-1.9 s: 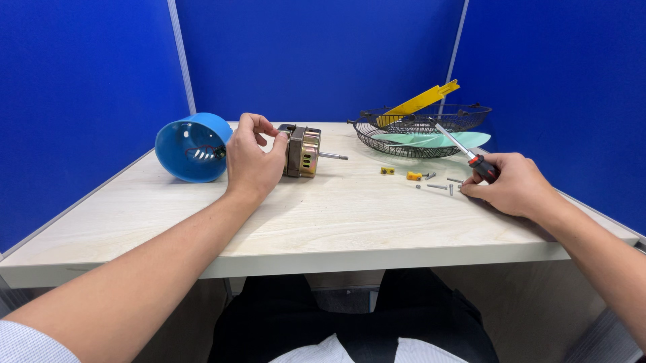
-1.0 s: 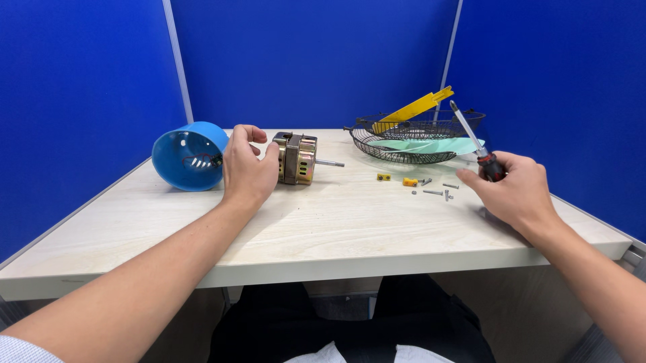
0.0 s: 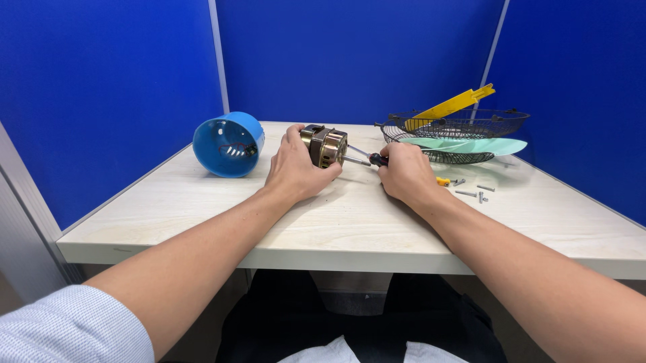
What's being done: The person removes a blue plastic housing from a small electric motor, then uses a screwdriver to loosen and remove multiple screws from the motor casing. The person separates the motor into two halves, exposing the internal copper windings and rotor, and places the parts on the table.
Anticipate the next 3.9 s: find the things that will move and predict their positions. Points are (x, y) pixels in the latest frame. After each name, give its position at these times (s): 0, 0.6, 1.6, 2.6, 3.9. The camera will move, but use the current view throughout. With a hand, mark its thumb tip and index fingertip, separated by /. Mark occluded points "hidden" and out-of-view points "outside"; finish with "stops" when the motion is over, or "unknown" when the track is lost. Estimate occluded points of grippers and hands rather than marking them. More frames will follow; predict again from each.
brass rear motor cover: (308, 141) (308, 141) (320, 153) (320, 154) (303, 149)
stator with copper windings: (319, 146) (318, 144) (334, 156) stops
brass front motor cover: (334, 148) (333, 148) (350, 157) stops
silver rotor with shaft: (351, 160) (351, 161) (364, 160) stops
left hand: (338, 169)/(296, 125) (337, 171)/(301, 134) (324, 132)/(320, 133) (323, 137)/(329, 132) (298, 129)/(302, 125)
right hand: (383, 168)/(385, 157) (387, 163)/(388, 154) (345, 171)/(357, 136) stops

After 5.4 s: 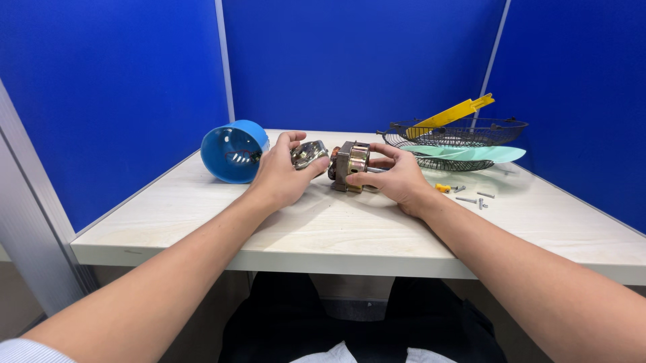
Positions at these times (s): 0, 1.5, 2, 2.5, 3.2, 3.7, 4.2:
brass rear motor cover: (308, 154) (175, 197) stops
stator with copper windings: (341, 165) (340, 168) (341, 172) (335, 174) stops
left hand: (327, 161)/(301, 136) (331, 196)/(304, 148) (347, 188)/(335, 152) (347, 187)/(333, 157) stops
right hand: (352, 183)/(368, 146) (351, 184)/(363, 148) (356, 188)/(361, 149) (354, 189)/(357, 149) stops

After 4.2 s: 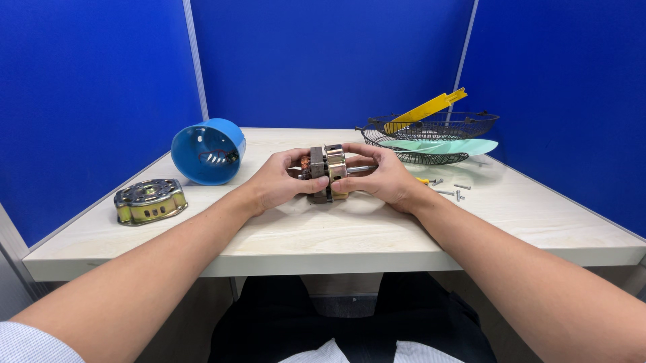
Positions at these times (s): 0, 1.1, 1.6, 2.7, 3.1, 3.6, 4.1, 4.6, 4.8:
blue plastic housing: (208, 152) (208, 152) (208, 152) (208, 152) (198, 149) (186, 145) stops
stator with copper windings: (317, 174) (310, 167) (310, 165) (278, 160) (258, 158) (241, 156) stops
brass front motor cover: (336, 171) (345, 166) (346, 165) (351, 164) (350, 164) (349, 165) (350, 165) (346, 168) (344, 169)
silver rotor with shaft: (352, 170) (333, 164) (334, 164) (336, 165) (336, 165) (334, 166) (335, 166) (329, 167) (327, 168)
left hand: (327, 183)/(318, 155) (318, 166)/(311, 149) (317, 165)/(308, 146) (292, 158)/(259, 134) (275, 160)/(237, 136) (262, 161)/(215, 137) (287, 157)/(260, 127) (340, 180)/(329, 150) (334, 182)/(331, 158)
right hand: (338, 187)/(339, 148) (347, 177)/(348, 143) (348, 179)/(350, 145) (350, 175)/(356, 143) (349, 175)/(354, 143) (348, 177)/(354, 144) (348, 177)/(354, 144) (347, 180)/(346, 146) (346, 182)/(345, 147)

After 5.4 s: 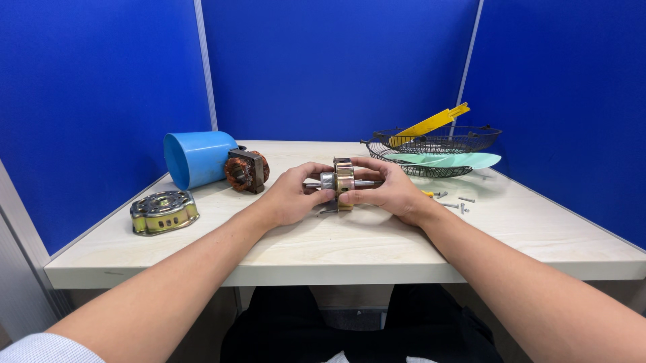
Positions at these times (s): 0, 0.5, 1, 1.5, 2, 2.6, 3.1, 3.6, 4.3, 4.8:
brass front motor cover: (344, 184) (346, 184) (346, 185) (346, 184) (347, 183) (351, 180) (351, 181) (352, 181) (361, 178) (366, 174)
silver rotor with shaft: (328, 183) (329, 183) (330, 182) (328, 182) (328, 180) (322, 176) (322, 178) (318, 178) (314, 178) (310, 176)
left hand: (332, 194)/(332, 171) (333, 199)/(333, 172) (333, 194)/(332, 173) (332, 192)/(330, 173) (332, 190)/(331, 174) (328, 181)/(326, 169) (326, 171)/(326, 176) (321, 164)/(325, 185) (312, 160)/(318, 187) (309, 159)/(314, 184)
right hand: (346, 198)/(347, 160) (347, 206)/(342, 159) (346, 203)/(343, 162) (346, 203)/(345, 163) (346, 201)/(345, 162) (351, 196)/(351, 156) (351, 192)/(351, 159) (349, 192)/(351, 163) (357, 184)/(364, 163) (363, 177)/(365, 160)

